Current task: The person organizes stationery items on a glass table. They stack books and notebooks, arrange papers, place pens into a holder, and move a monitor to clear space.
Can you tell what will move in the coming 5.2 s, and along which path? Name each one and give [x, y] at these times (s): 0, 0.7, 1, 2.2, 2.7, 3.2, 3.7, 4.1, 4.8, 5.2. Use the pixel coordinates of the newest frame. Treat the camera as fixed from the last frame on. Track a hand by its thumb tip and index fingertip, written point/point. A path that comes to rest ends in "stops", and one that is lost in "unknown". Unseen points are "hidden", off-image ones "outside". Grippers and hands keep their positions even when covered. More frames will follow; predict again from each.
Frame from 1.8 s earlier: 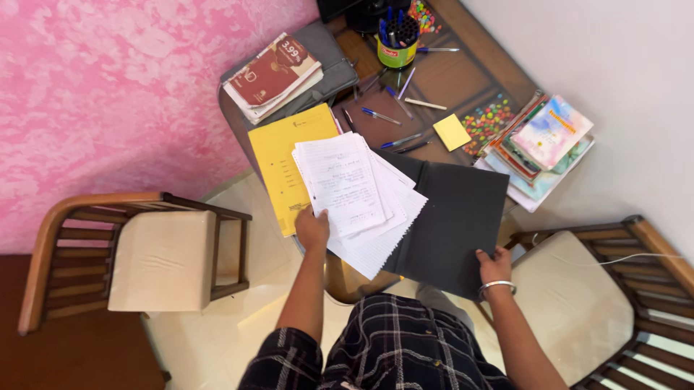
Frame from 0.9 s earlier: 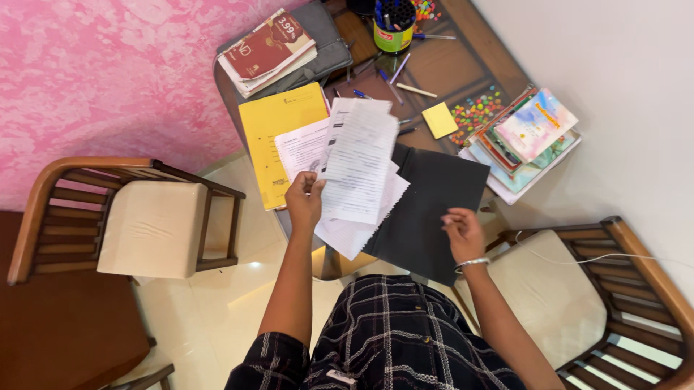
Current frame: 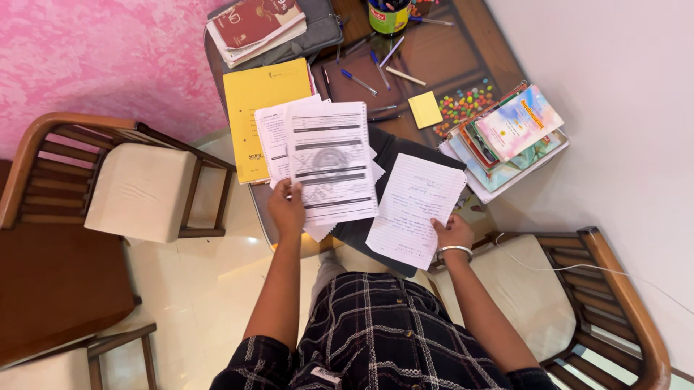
printed sheet with dark bars: [332, 163] [425, 205] [421, 219] [382, 211] hidden hidden hidden hidden hidden hidden
printed sheet with round seal: [278, 141] [278, 141] [295, 149] [418, 210] [412, 207] [412, 207] hidden hidden hidden hidden
perforated printed sheet with round seal: hidden [342, 166] [342, 166] [316, 153] [322, 155] [330, 135] [418, 197] [416, 208] hidden hidden
blank lined sheet with torn edge: [349, 193] [349, 193] [349, 193] [349, 193] [349, 193] [349, 193] [349, 193] [329, 172] [413, 195] [420, 212]
densely printed sheet with round seal: hidden hidden hidden [279, 171] [279, 171] [279, 171] [279, 171] [279, 171] [279, 171] [327, 168]
left hand: [299, 183]/[295, 181] [328, 178]/[314, 168] [293, 175]/[273, 171] [314, 193]/[289, 183] [317, 190]/[289, 185] [311, 166]/[310, 163] [328, 193]/[307, 170] [295, 183]/[295, 175] [350, 186]/[345, 180] [301, 181]/[285, 160]
right hand: [432, 220]/[442, 222] [445, 220]/[451, 220] [445, 221]/[465, 224] [442, 222]/[452, 221] [432, 222]/[448, 217] [435, 216]/[443, 212] [439, 216]/[444, 214] [437, 228]/[449, 220] [425, 209]/[431, 208] [438, 223]/[447, 222]

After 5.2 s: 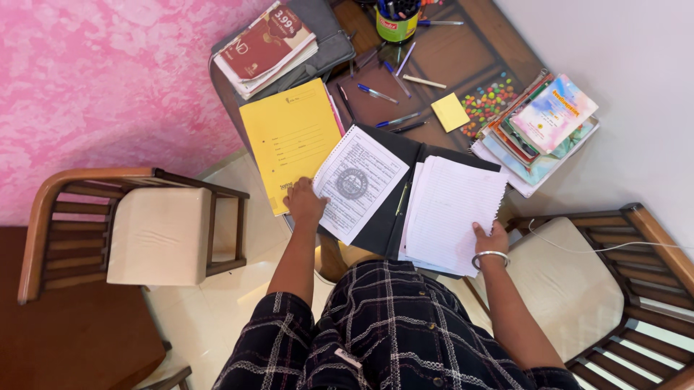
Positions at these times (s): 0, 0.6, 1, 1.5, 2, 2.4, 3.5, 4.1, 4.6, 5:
white file folder with black inside: [403, 200] [403, 200] [403, 200] [419, 213] [452, 206] [440, 191] [296, 141] stops
densely printed sheet with round seal: [354, 184] [412, 175] [446, 203] [449, 204] hidden hidden hidden hidden hidden hidden
blue-capped ballpoint pen: [440, 23] [440, 23] [440, 23] [440, 23] [440, 23] [440, 23] [440, 23] [432, 5] outside outside
left hand: [328, 200]/[309, 182] [380, 196]/[371, 196] [361, 204]/[344, 195] [364, 214]/[372, 206] [414, 232]/[400, 213] [395, 223]/[386, 208] [355, 131]/[350, 121] [358, 83]/[354, 71] [345, 70]/[341, 66] [349, 51]/[344, 38]
right hand: [473, 222]/[482, 220] [482, 209]/[471, 220] [468, 221]/[475, 215] [476, 215]/[480, 209] [466, 216]/[468, 199] [466, 205]/[465, 189] [440, 149]/[447, 136] [443, 32]/[439, 12] [447, 4]/outside outside

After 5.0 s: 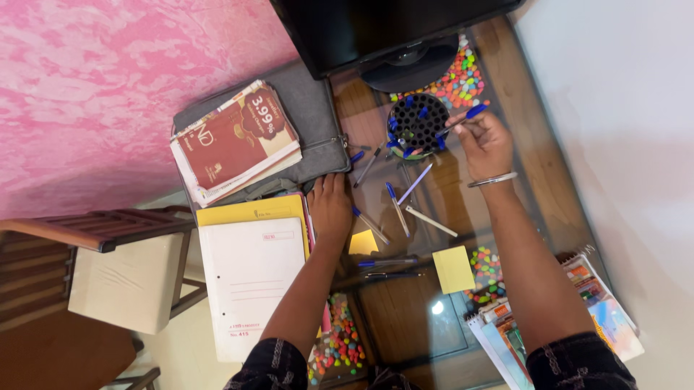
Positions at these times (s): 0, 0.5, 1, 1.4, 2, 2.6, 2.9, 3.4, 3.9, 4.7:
blue-capped ballpoint pen: [463, 119] [439, 124] hidden hidden hidden hidden hidden hidden hidden hidden
blue-capped ballpoint pen: [355, 158] [349, 180] [389, 136] [409, 122] hidden hidden hidden hidden hidden hidden
cream white pen: [432, 221] [432, 221] [417, 211] [442, 197] [458, 120] [432, 127] stops
grey pen with black cap: [368, 167] [368, 167] [369, 167] [370, 167] [371, 166] [373, 157] [413, 159] [476, 115] hidden hidden
blue-capped ballpoint pen: [398, 209] [398, 209] [398, 209] [398, 209] [398, 209] [398, 209] [398, 209] [396, 209] [385, 181] [412, 117]
left hand: [343, 187]/[340, 170] [344, 191]/[337, 185] [396, 144]/[390, 133] [411, 136]/[408, 120] [365, 181]/[357, 177] [363, 181]/[359, 177] [394, 180]/[392, 174] [396, 204]/[380, 199] [389, 179]/[381, 172] [413, 125]/[410, 110]
right hand: [458, 123]/[460, 116] [441, 131]/[438, 122] [419, 212]/[421, 202] [442, 197]/[443, 189] [464, 120]/[471, 109] [452, 135]/[462, 115] [422, 153]/[421, 145] [482, 116]/[491, 111] [456, 137]/[464, 122] [409, 198]/[403, 191]

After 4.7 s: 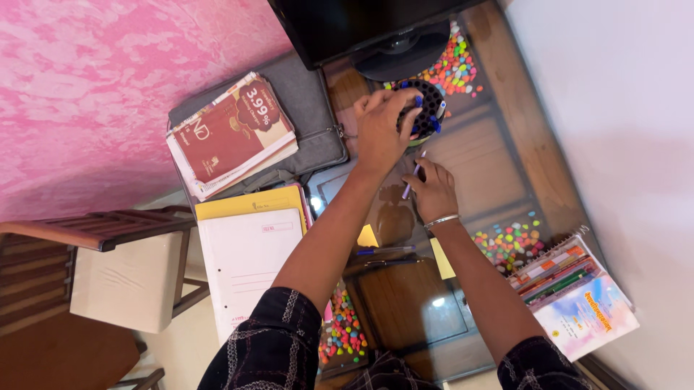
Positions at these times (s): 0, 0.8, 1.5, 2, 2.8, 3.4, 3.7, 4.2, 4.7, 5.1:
light purple pen: [413, 177] [440, 129] [427, 127] hidden hidden hidden hidden hidden hidden hidden
blue-capped ballpoint pen: hidden [358, 203] [373, 114] [392, 114] hidden hidden hidden hidden hidden hidden
black pen: [325, 221] [325, 221] hidden hidden [355, 195] [400, 109] [402, 97] [400, 93] [400, 93] hidden
blue-capped ballpoint pen: [385, 250] [385, 250] [385, 250] [385, 250] [386, 249] [460, 175] [481, 95] [460, 94] [443, 105] [443, 105]
slim black pen: [393, 262] [393, 262] [393, 262] [393, 262] [393, 262] [393, 262] [393, 262] [393, 262] [393, 262] [375, 285]
left hand: [418, 111]/[415, 95] [368, 206]/[354, 196] [383, 107]/[379, 98] [400, 115]/[397, 102] [360, 198]/[358, 174] [402, 106]/[405, 93] [404, 101]/[409, 89] [403, 101]/[408, 86] [402, 104]/[407, 90] [392, 126]/[391, 105]
right hand: [413, 188]/[406, 181] [449, 131]/[453, 121] [436, 129]/[440, 119] [413, 200]/[415, 197] [396, 254]/[396, 242] [462, 174]/[465, 166] [481, 99]/[484, 92] [460, 100]/[465, 95] [433, 178]/[430, 180] [389, 273]/[386, 267]

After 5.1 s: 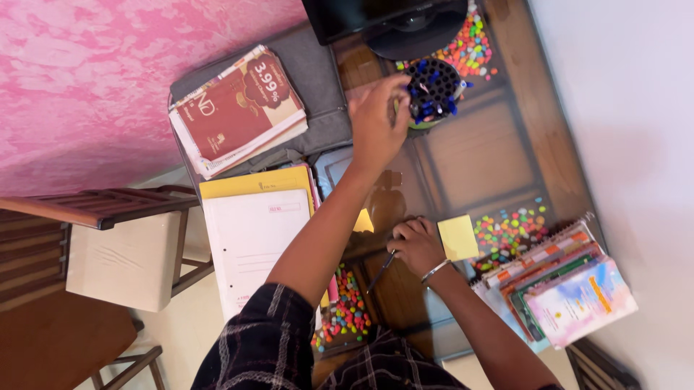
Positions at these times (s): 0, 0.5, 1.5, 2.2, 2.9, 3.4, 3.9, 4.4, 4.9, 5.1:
yellow sticky note pad: [458, 237] [458, 237] [448, 232] [433, 256] [427, 363] [528, 312] [537, 281] [546, 288] [545, 288] [537, 287]
stack of colourful notebooks: [558, 288] [558, 288] [558, 288] [558, 288] [558, 288] [558, 288] [545, 292] [554, 296] [545, 282] [541, 279]
slim black pen: [383, 269] [413, 238] [446, 93] hidden hidden hidden hidden hidden hidden hidden
left hand: [409, 105]/[409, 83] [402, 241]/[408, 230] [437, 94]/[442, 80] [401, 227]/[401, 214] [408, 361]/[415, 345] [508, 304]/[508, 294] [535, 284]/[522, 241] [541, 293]/[520, 251] [546, 302]/[519, 248] [544, 293]/[508, 259]
right hand: [395, 257]/[394, 251] [421, 238]/[425, 227] [434, 239]/[470, 224] [436, 254]/[444, 250] [447, 364]/[441, 350] [532, 342]/[541, 329] [530, 301]/[554, 287] [542, 311]/[549, 290] [547, 304]/[547, 292] [546, 306]/[545, 294]

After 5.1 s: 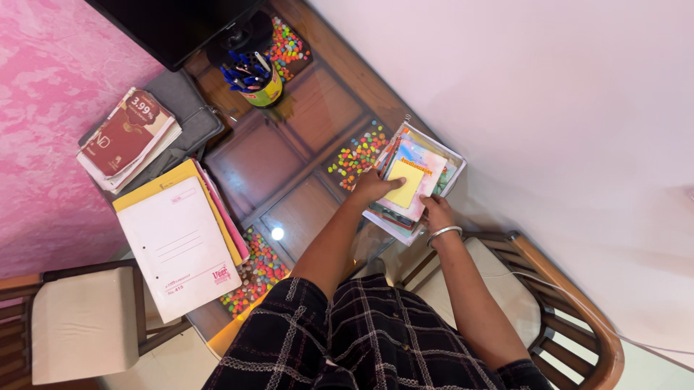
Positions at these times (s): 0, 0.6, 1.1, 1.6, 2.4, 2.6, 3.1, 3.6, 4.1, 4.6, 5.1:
white file folder with black inside: [179, 248] [179, 248] [179, 248] [179, 248] [179, 248] [179, 248] [197, 249] [219, 240] [217, 250] [217, 278] [197, 297]
stack of folders with yellow cover: [182, 230] [182, 230] [182, 230] [182, 230] [182, 230] [182, 230] [198, 238] [215, 238] [211, 246] [225, 239] [204, 274]
yellow sticky note pad: [403, 183] [406, 186] [395, 178] [397, 183] [316, 246] [308, 250] [274, 274] stops
stack of colourful notebooks: [412, 181] [409, 182] [406, 181] [408, 183] [324, 236] [313, 244] [270, 273] stops
left hand: [404, 182]/[381, 176] [406, 183]/[400, 175] [394, 176]/[379, 157] [389, 192]/[362, 176] [317, 255]/[296, 249] [270, 270]/[256, 259] [219, 309]/[179, 278] [206, 274]/[201, 276] [193, 292]/[195, 280] [190, 296]/[190, 282] [183, 302]/[177, 279]
right hand: [422, 197]/[427, 193] [429, 185]/[420, 180] [400, 189]/[424, 185] [409, 202]/[427, 203] [341, 249]/[370, 225] [332, 253]/[356, 234] [258, 271]/[262, 241] [272, 267]/[288, 237] [258, 276]/[278, 259] [268, 255]/[268, 239] [243, 277]/[245, 255]

